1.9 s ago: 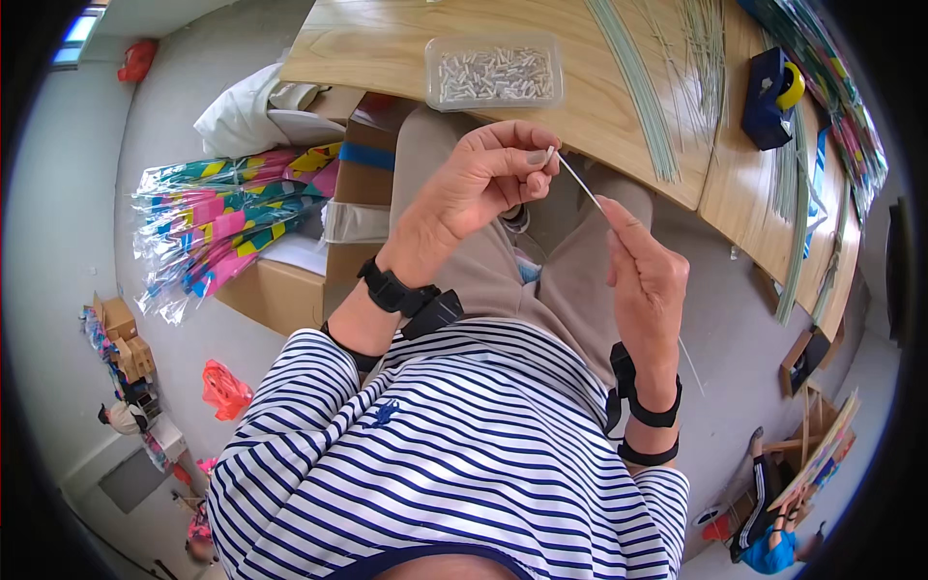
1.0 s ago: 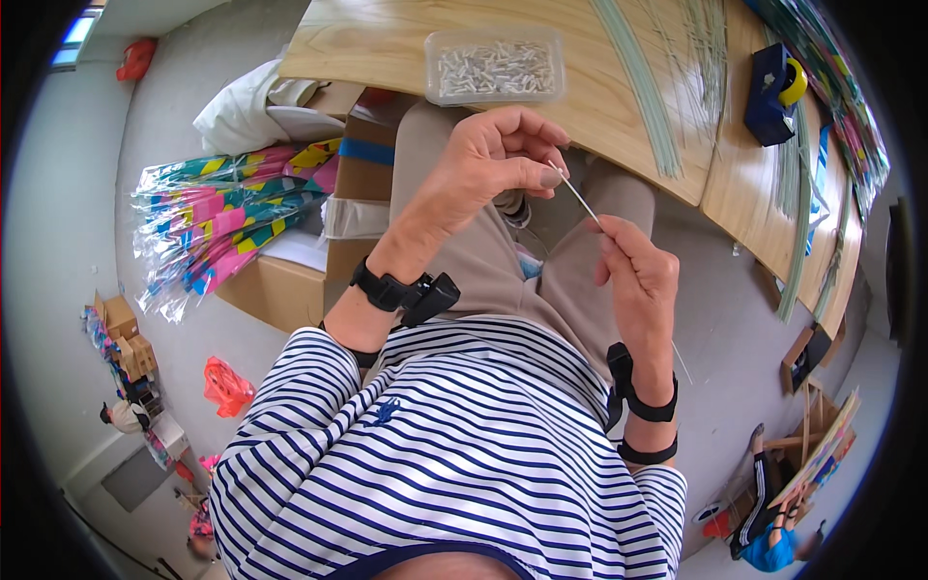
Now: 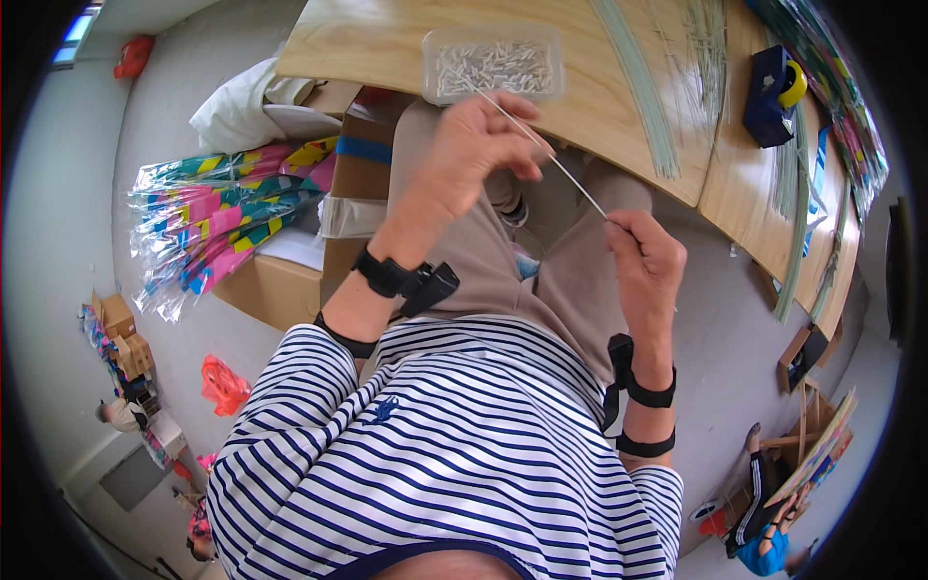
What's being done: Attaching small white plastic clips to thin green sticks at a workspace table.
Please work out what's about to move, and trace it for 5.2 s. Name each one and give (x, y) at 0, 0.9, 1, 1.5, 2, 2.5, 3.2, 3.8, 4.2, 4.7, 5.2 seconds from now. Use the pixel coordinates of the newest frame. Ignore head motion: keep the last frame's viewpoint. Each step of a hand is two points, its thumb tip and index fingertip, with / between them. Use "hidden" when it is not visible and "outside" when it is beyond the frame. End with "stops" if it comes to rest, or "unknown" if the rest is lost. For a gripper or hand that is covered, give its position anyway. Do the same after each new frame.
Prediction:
thin pale green stick: hidden hidden hidden hidden (580, 109) (638, 134) (637, 139) (661, 155) (655, 179) (643, 164) (622, 233)
small white plastic clip: hidden hidden hidden hidden hidden hidden hidden (590, 119) (613, 177) (567, 144) (522, 120)
left hand: (537, 147)/(533, 119) (512, 79)/(509, 75) (512, 74)/(507, 68) (502, 59)/(500, 57) (526, 68)/(533, 58) (486, 54)/(491, 50) (538, 82)/(539, 81) (578, 118)/(577, 111) (601, 174)/(608, 165) (563, 153)/(575, 139) (514, 124)/(527, 114)
right hand: (616, 230)/(616, 226) (638, 84)/(646, 83) (635, 87)/(640, 89) (659, 81)/(657, 82) (637, 192)/(636, 190) (654, 202)/(644, 193) (650, 206)/(641, 184) (646, 191)/(637, 187) (626, 182)/(627, 182) (650, 208)/(643, 191) (626, 245)/(617, 223)

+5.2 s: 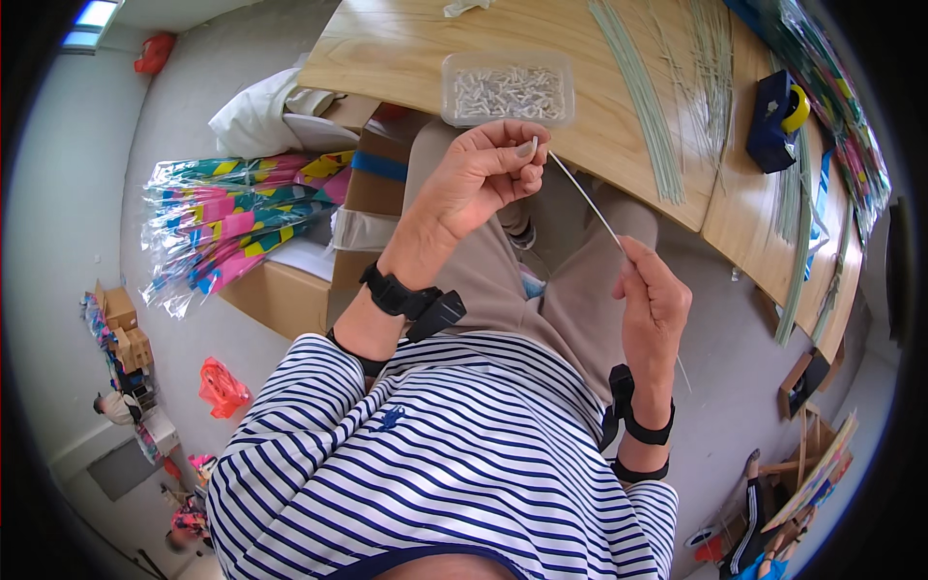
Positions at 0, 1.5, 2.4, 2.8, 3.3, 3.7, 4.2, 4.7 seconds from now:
thin pale green stick: (626, 254) (602, 209) (627, 257) (625, 257) (625, 260) (627, 264) (616, 262) (593, 233)
small white plastic clip: (535, 142) (589, 219) (540, 155) (538, 155) (540, 158) (542, 164) (545, 174) (586, 227)
left hand: (527, 145)/(540, 136) (585, 218)/(592, 207) (530, 160)/(542, 147) (531, 160)/(542, 148) (532, 163)/(540, 151) (533, 167)/(546, 154) (534, 169)/(543, 134) (578, 223)/(588, 192)
right hand: (630, 265)/(622, 243) (604, 219)/(604, 219) (625, 259)/(618, 228) (623, 258)/(615, 229) (621, 260)/(614, 232) (623, 261)/(615, 234) (616, 264)/(607, 261) (595, 239)/(596, 232)

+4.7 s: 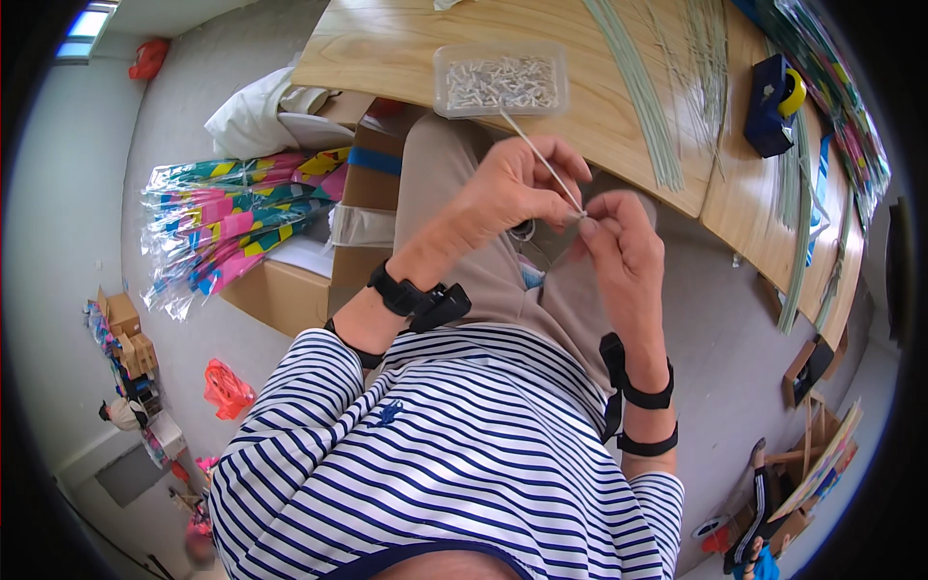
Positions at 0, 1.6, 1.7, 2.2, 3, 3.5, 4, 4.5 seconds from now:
thin pale green stick: hidden hidden hidden (596, 129) (647, 256) (628, 232) (640, 238) (637, 266)
small white plastic clip: hidden hidden hidden hidden (572, 144) (600, 204) (567, 170) (554, 160)
left hand: (573, 210)/(583, 179) (539, 69)/(534, 66) (532, 68)/(530, 72) (531, 61)/(541, 63) (568, 148)/(579, 153) (597, 205)/(593, 203) (561, 175)/(573, 161) (543, 163)/(555, 151)
right hand: (591, 227)/(592, 219) (649, 93)/(648, 94) (657, 90)/(654, 91) (639, 173)/(638, 176) (636, 230)/(633, 218) (618, 208)/(615, 202) (630, 224)/(628, 202) (616, 240)/(609, 219)

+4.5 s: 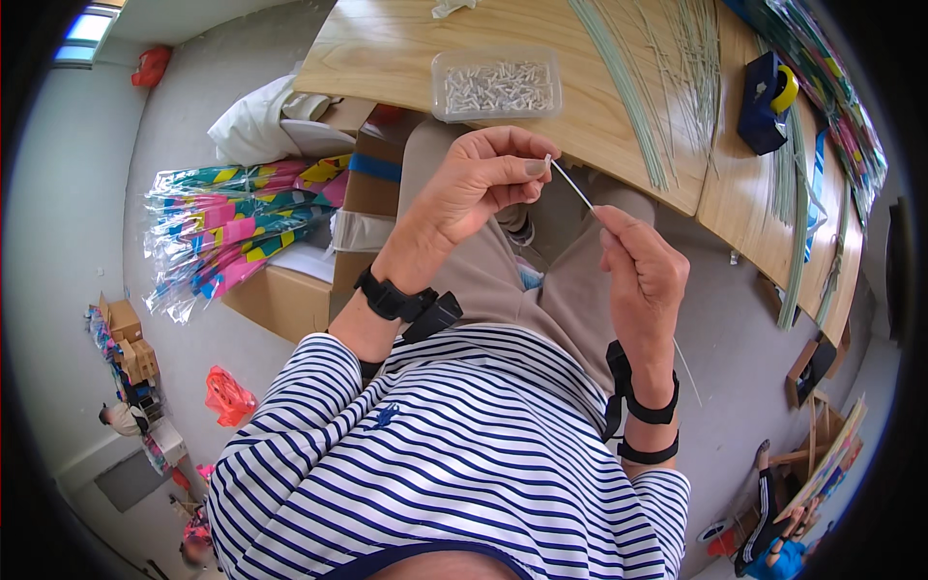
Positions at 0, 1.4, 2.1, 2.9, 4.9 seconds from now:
thin pale green stick: (632, 261) (611, 262) (569, 204) hidden hidden
left hand: (538, 163)/(550, 151) (547, 178)/(548, 171) (522, 155)/(521, 151) (546, 91)/(544, 85) (557, 156)/(559, 140)
right hand: (611, 237)/(603, 216) (597, 234)/(593, 228) (609, 255)/(610, 253) (687, 99)/(693, 101) (641, 249)/(639, 235)

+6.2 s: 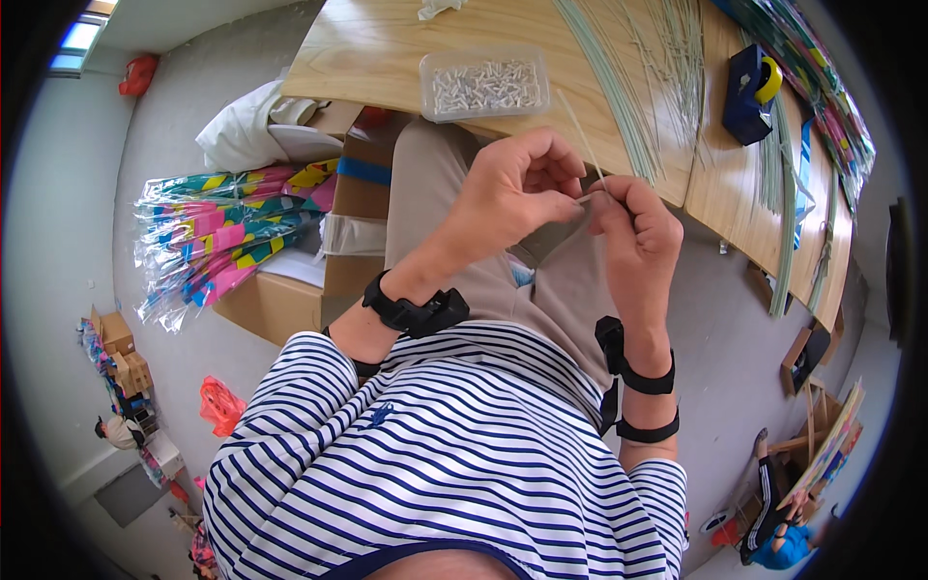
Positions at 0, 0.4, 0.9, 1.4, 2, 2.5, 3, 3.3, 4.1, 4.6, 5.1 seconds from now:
thin pale green stick: (609, 196) (615, 196) (621, 215) (606, 206) (612, 203) (626, 246) (626, 250) (640, 255) (627, 255) stops
small white plastic clip: (586, 199) (592, 201) (558, 174) (581, 196) (551, 155) (532, 142) (538, 151) (536, 160) stops
left hand: (573, 201)/(575, 177) (571, 188)/(571, 176) (553, 178)/(561, 158) (565, 193)/(569, 170) (547, 154)/(542, 151) (531, 151)/(525, 140) (536, 159)/(528, 146) (536, 169)/(532, 155) (534, 165)/(533, 157) stops
right hand: (600, 195)/(599, 192) (608, 201)/(601, 197) (614, 215)/(613, 196) (593, 201)/(592, 196) (605, 208)/(606, 197) (616, 237)/(611, 211) (609, 234)/(604, 208) (621, 235)/(611, 210) (609, 237)/(607, 222) stops

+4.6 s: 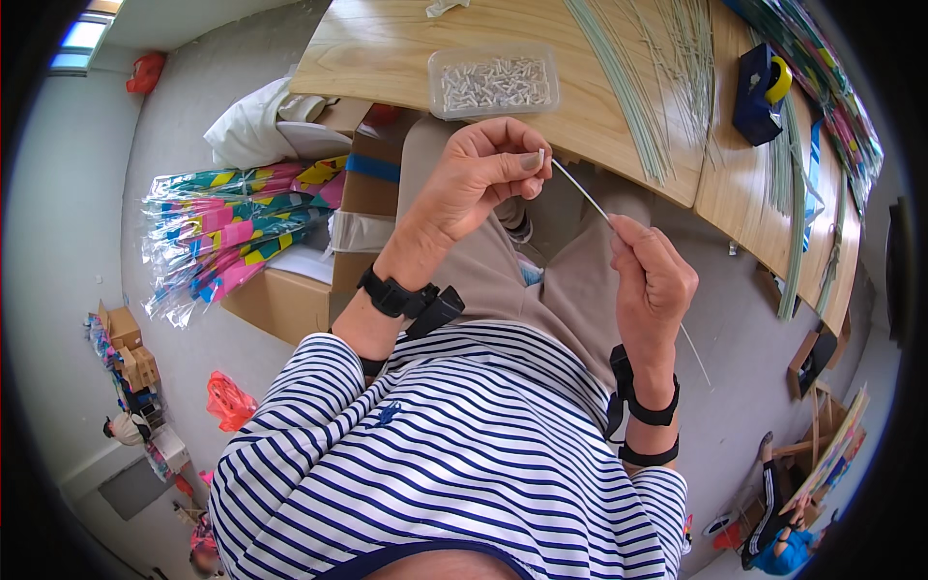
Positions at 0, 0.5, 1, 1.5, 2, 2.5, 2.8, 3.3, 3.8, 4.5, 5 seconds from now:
thin pale green stick: (639, 258) (640, 260) (632, 260) (604, 236) (578, 152) (548, 56) (551, 57) hidden hidden hidden hidden
thin pale green stick: hidden hidden hidden hidden hidden hidden hidden hidden hidden (603, 120) (592, 145)
small white plastic clip: (541, 155) (546, 158) (553, 168) (582, 207) hidden hidden hidden hidden hidden hidden hidden
left hand: (538, 156)/(538, 151) (541, 162)/(543, 156) (547, 166)/(552, 145) (569, 195)/(576, 164) (530, 113)/(525, 90) (591, 107)/(584, 88) (574, 82)/(566, 67) (532, 101)/(526, 87) (517, 92)/(510, 89) (510, 75)/(508, 73) (566, 105)/(570, 102)
right hand: (620, 238)/(617, 222) (617, 240)/(614, 219) (610, 243)/(610, 229) (594, 221)/(594, 217) (641, 232)/(640, 229) (625, 147)/(623, 148) (626, 141)/(624, 140) (662, 102)/(672, 100) (617, 100)/(614, 102) (644, 175)/(638, 173) (619, 186)/(616, 185)

